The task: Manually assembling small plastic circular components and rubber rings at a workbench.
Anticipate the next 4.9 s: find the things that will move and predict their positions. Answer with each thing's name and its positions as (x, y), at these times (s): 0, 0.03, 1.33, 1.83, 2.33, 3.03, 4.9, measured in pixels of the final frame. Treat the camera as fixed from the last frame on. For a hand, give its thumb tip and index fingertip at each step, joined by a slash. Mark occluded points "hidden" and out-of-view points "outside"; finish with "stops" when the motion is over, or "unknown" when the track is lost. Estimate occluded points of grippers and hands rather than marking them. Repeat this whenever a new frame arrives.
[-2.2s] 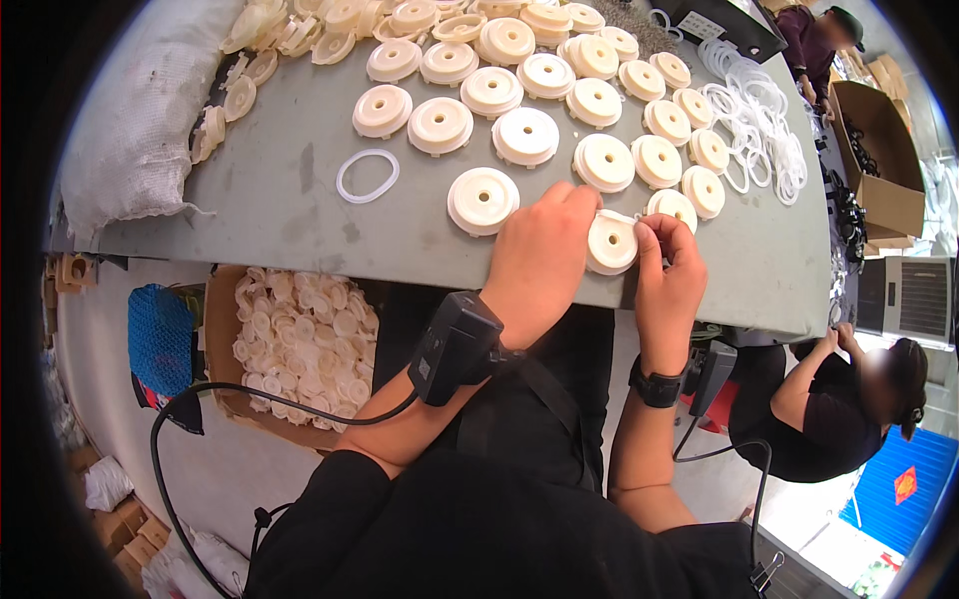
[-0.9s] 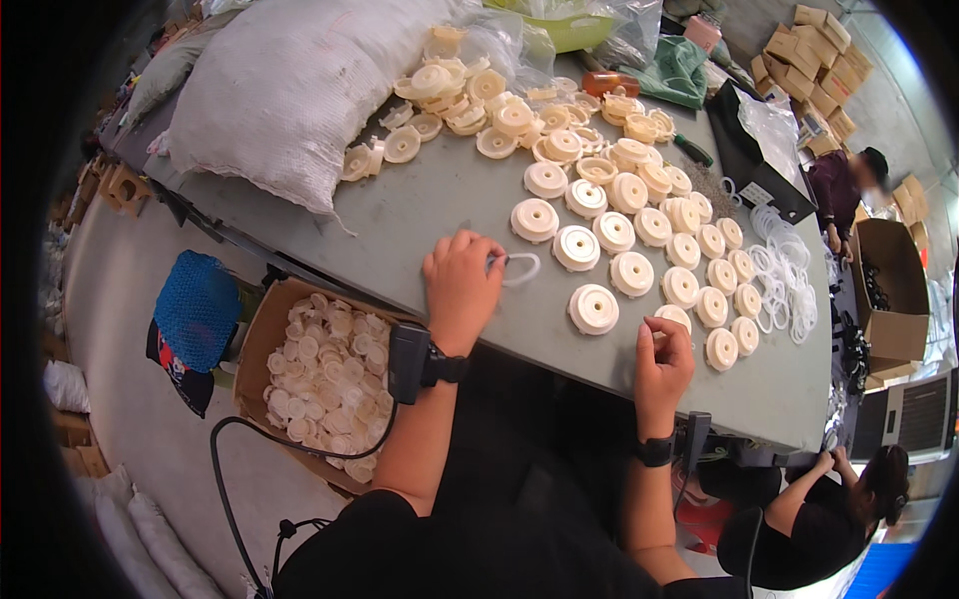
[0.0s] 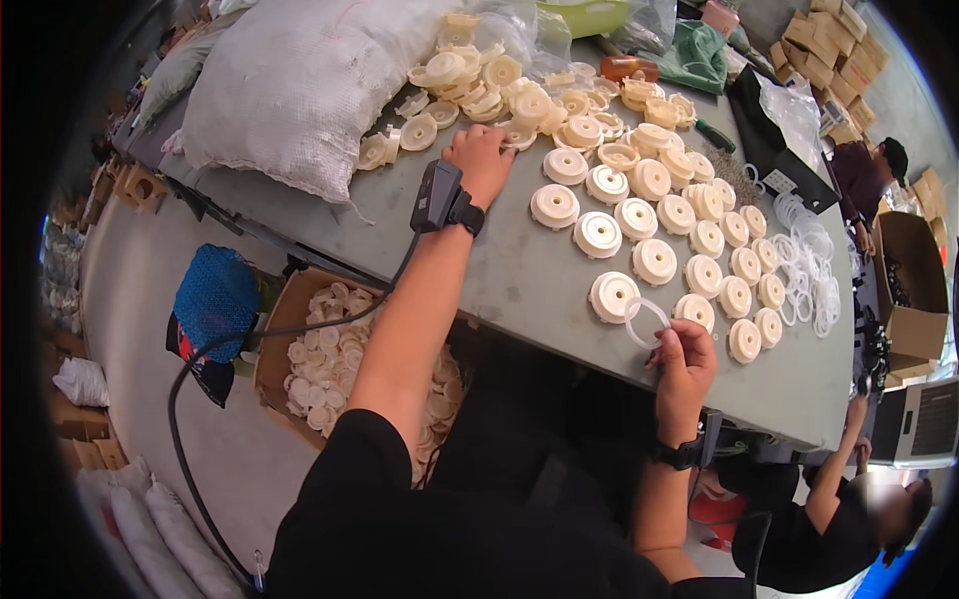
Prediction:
translucent white rubber ring: (647, 322) (647, 319) (576, 322) (578, 311) (574, 313) (576, 310) hidden
cream plastic disc: hidden hidden (576, 315) (578, 311) (574, 313) (576, 308) (617, 181)
left hand: (507, 153)/(499, 137) (506, 148)/(499, 134) (550, 307)/(549, 293) (547, 295)/(547, 288) (542, 301)/(555, 290) (573, 340)/(557, 289) (593, 66)/(602, 72)
right hand: (668, 332)/(667, 324) (668, 332)/(668, 323) (599, 317)/(603, 311) (605, 298)/(609, 293) (599, 301)/(602, 295) (607, 317)/(603, 298) (614, 328)/(611, 315)

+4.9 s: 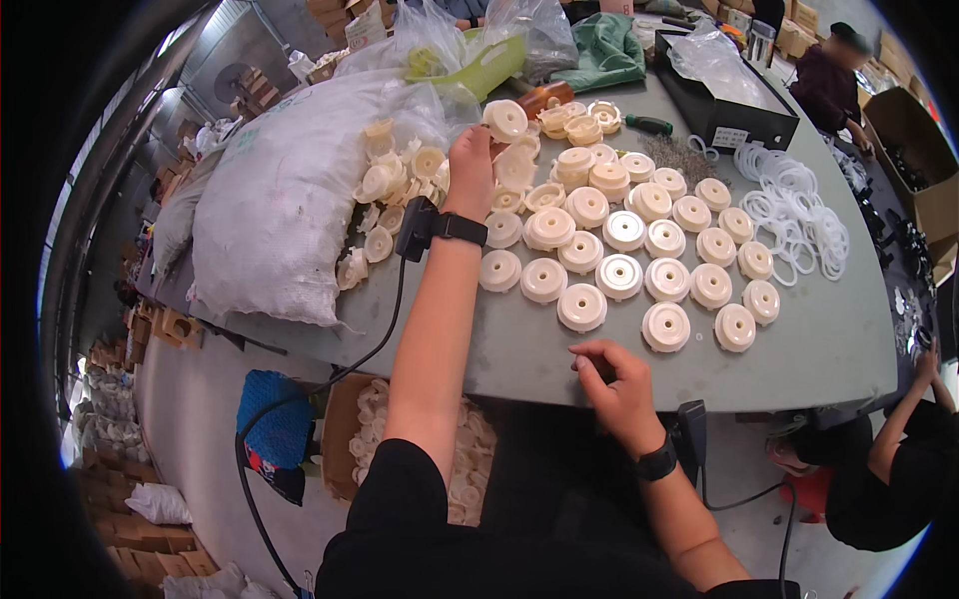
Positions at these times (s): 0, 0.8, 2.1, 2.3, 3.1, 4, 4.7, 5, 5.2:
cream plastic disc: (503, 121) (595, 329) (571, 373) (572, 369) (575, 365) (448, 243) stops
translucent white rubber ring: hidden hidden (575, 383) (569, 379) (571, 362) hidden hidden hidden hidden
left hand: (488, 126)/(500, 125) (554, 310)/(582, 306) (543, 393)/(545, 374) (543, 390)/(539, 372) (541, 354)/(543, 350) (472, 285)/(430, 253) (491, 293)/(458, 258) (493, 294)/(463, 261) (495, 294)/(466, 262)
right hand: (581, 365)/(577, 353) (633, 338)/(619, 329) (600, 384)/(603, 375) (600, 377)/(604, 367) (593, 346)/(603, 344) (611, 227)/(606, 209) (542, 202)/(545, 186) (546, 202)/(552, 188) (545, 206)/(551, 193)

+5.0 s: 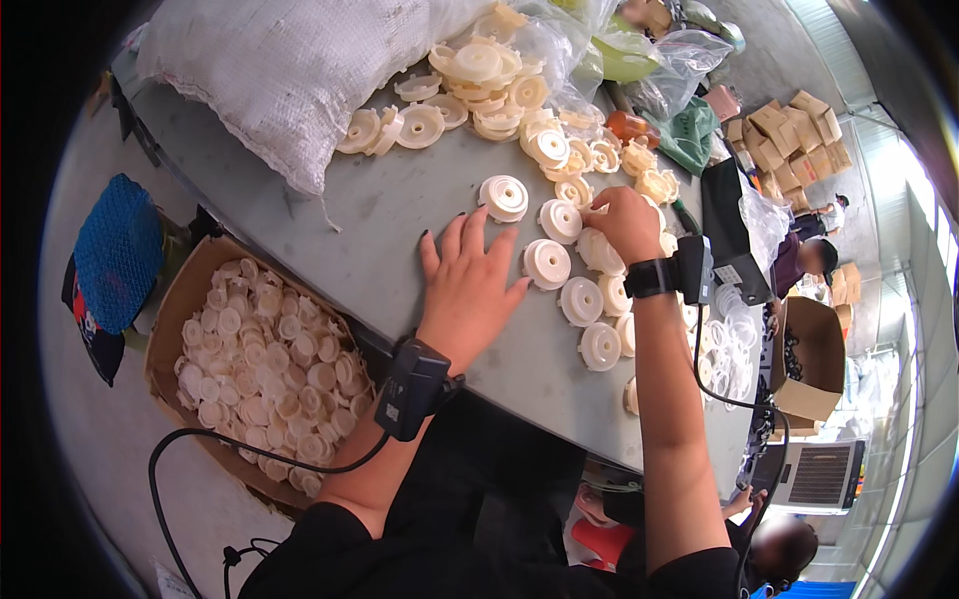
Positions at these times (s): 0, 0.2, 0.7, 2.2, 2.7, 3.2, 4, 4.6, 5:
left hand: (515, 283)/(507, 228) (519, 284)/(511, 231) (520, 283)/(511, 236) (573, 298)/(580, 258) (673, 331)/(681, 317) (662, 320)/(668, 314) (690, 308)/(688, 299) (680, 276)/(678, 272) (672, 265)/(672, 258)
right hand: (589, 221)/(599, 213) (583, 223)/(592, 214) (598, 203)/(603, 201) (679, 376)/(686, 375) (705, 302)/(706, 313) (690, 287)/(692, 290) (692, 323)/(685, 319) (698, 275)/(703, 269) (705, 270)/(703, 264)

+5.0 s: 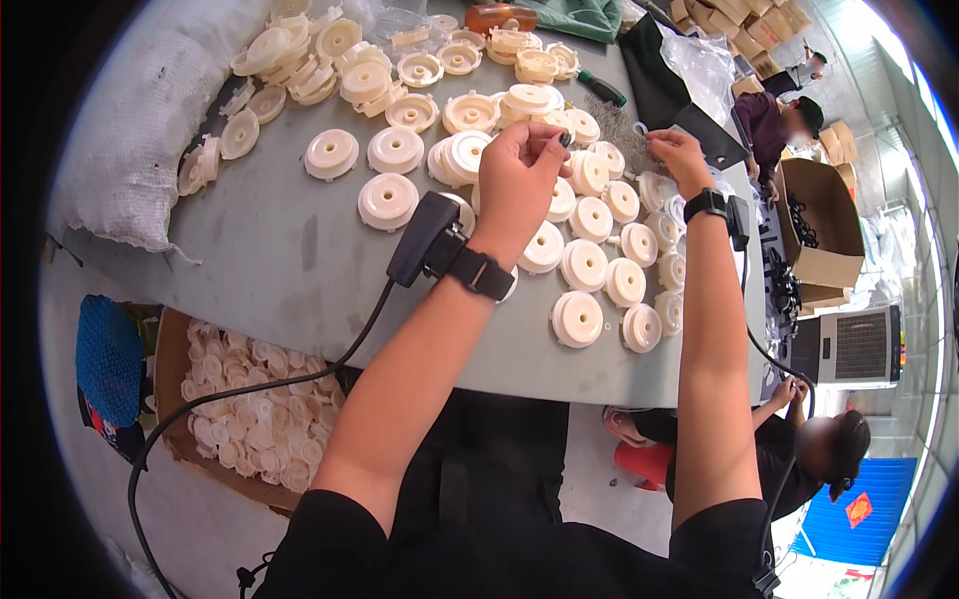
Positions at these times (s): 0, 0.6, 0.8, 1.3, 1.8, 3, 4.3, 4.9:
cream plastic disc: (641, 326) (641, 326) (641, 326) (641, 326) (641, 326) (677, 295) (629, 337) (635, 335)
bunch of small metal springs: (644, 148) (718, 183) (745, 266) (684, 324) stops
small white plug with spring: hidden hidden hidden hidden (653, 318) (704, 355) (630, 348) (638, 353)
left hand: (563, 142)/(564, 134) (558, 137)/(557, 131) (558, 132)/(555, 130) (564, 139)/(567, 151) (670, 295)/(657, 287) (685, 315)/(675, 264) (625, 343)/(641, 303) (631, 350)/(646, 310)
right hand: (648, 142)/(644, 135) (731, 178)/(721, 163) (756, 264)/(749, 246) (691, 305)/(688, 296) (649, 334)/(664, 307) (713, 358)/(707, 353) (636, 356)/(633, 344) (646, 362)/(637, 343)

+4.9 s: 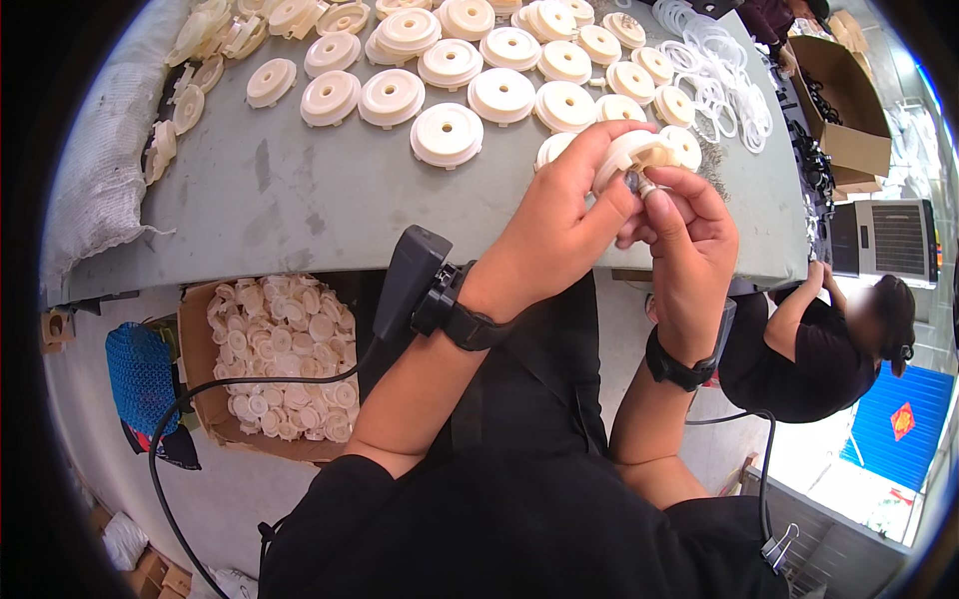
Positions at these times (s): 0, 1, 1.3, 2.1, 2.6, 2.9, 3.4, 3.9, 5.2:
cream plastic disc: (634, 162) (619, 185) (631, 183) (603, 179) (603, 188) (609, 198) (529, 237) (485, 201) (498, 276)
small white plug with spring: (644, 186) (630, 196) (641, 196) (616, 194) (610, 200) (583, 200) (535, 202) (486, 206) hidden
left hand: (633, 181)/(645, 136) (639, 210)/(612, 151) (642, 212)/(636, 161) (623, 215)/(604, 159) (618, 218)/(609, 174) (614, 217)/(611, 183) (537, 239)/(541, 211) (478, 195)/(483, 151) (464, 294)/(500, 215)
right hand: (658, 195)/(641, 174) (641, 215)/(640, 191) (644, 210)/(646, 188) (635, 215)/(631, 192) (619, 211)/(619, 194) (624, 215)/(635, 207) (617, 246)/(622, 214) (625, 179)/(630, 180) (537, 269)/(542, 241)

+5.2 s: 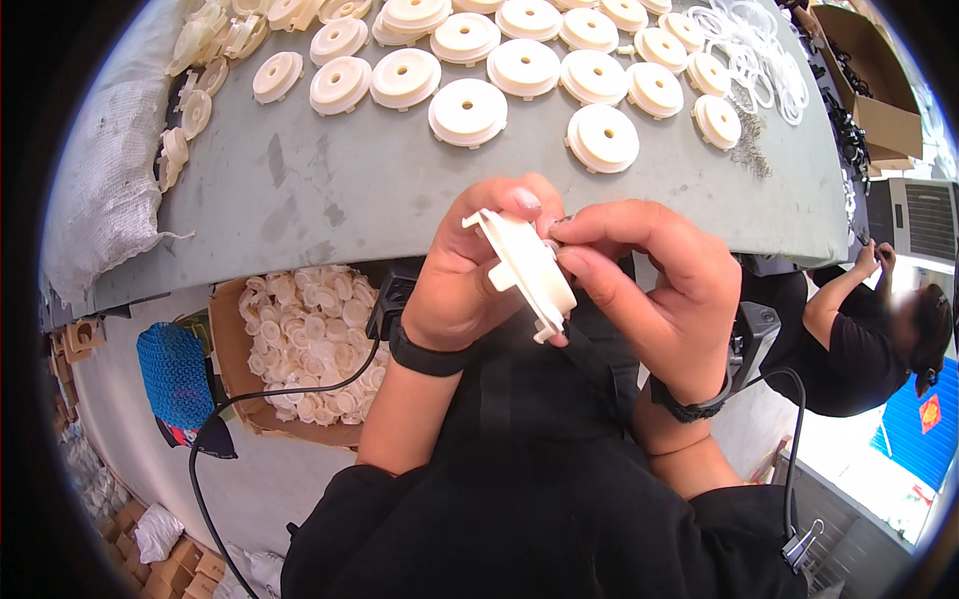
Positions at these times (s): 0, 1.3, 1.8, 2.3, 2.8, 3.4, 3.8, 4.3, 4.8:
cream plastic disc: (523, 273) (269, 193) (225, 185) (210, 193) stops
cream plastic disc: (340, 85) (340, 85) (340, 85) (344, 78) (498, 105) (553, 123) (563, 127) (580, 135) (561, 134)
left hand: (489, 290)/(525, 200) (334, 211)/(297, 162) (287, 195)/(230, 168) (365, 104)/(339, 76) (488, 101)/(516, 92) (555, 135)/(549, 89) (561, 139)/(555, 90) (580, 160)/(584, 108) (566, 145)/(569, 104)
right hand: (570, 258)/(574, 228) (649, 201)/(649, 189) (628, 180)/(630, 172) (624, 188)/(622, 178) (721, 162)/(739, 155) (736, 153)/(736, 158) (718, 176)/(711, 154) (599, 169)/(596, 150) (668, 99)/(669, 86)

